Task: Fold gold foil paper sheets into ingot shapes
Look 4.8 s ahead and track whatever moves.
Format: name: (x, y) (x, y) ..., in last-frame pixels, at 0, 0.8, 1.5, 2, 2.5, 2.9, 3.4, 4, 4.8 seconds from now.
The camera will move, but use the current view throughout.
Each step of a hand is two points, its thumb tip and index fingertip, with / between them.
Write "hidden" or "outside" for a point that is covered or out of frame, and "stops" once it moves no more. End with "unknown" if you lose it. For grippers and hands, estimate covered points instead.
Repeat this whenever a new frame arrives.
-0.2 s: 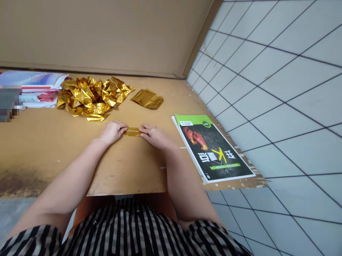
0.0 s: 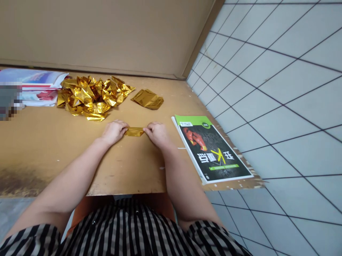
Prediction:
gold foil paper sheet: (135, 132) (134, 132) (134, 125) (134, 123) (133, 124) (133, 125) stops
left hand: (125, 128)/(128, 129) (124, 129)/(125, 128) (123, 126)/(123, 127) (123, 125)/(124, 125) (123, 124)/(123, 124) (123, 124)/(122, 124) stops
right hand: (143, 128)/(143, 132) (142, 130)/(142, 129) (143, 124)/(146, 123) (143, 122)/(142, 123) (142, 124)/(141, 123) (143, 124)/(140, 124) stops

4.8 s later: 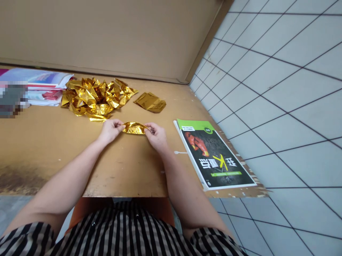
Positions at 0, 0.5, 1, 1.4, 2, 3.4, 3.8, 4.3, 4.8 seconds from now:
left hand: (126, 126)/(123, 128) (127, 127)/(124, 128) (126, 127)/(124, 128) (127, 127)/(124, 129) (127, 126)/(124, 128) (92, 96)/(91, 98) (124, 126)/(123, 125) (123, 128)/(126, 127) (123, 128)/(126, 127)
right hand: (143, 129)/(141, 128) (144, 128)/(140, 127) (144, 128)/(139, 127) (144, 128)/(140, 126) (143, 126)/(142, 132) (145, 120)/(142, 130) (144, 124)/(143, 124) (149, 112)/(150, 112) (155, 109)/(154, 111)

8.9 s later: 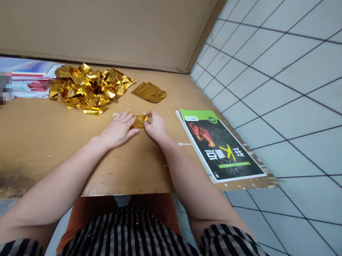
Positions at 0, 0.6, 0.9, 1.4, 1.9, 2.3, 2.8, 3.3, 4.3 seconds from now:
left hand: (136, 129)/(136, 119) (136, 139)/(135, 120) (136, 140)/(135, 120) (133, 136)/(128, 119) (132, 130)/(127, 117) (127, 135)/(127, 121) (128, 138)/(129, 123) (126, 136)/(127, 123) (116, 125)/(118, 125)
right hand: (145, 121)/(144, 115) (120, 131)/(123, 117) (123, 129)/(130, 117) (127, 129)/(132, 117) (129, 127)/(132, 117) (130, 127)/(132, 117) (131, 122)/(133, 117) (140, 124)/(138, 118) (140, 126)/(137, 114)

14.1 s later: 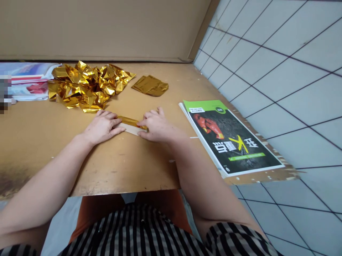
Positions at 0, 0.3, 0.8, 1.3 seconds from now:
gold foil paper sheet: (129, 125) (119, 127) (121, 126) (128, 115)
right hand: (137, 132)/(137, 130) (119, 151)/(120, 139) (135, 127)/(124, 121) (133, 124)/(134, 121)

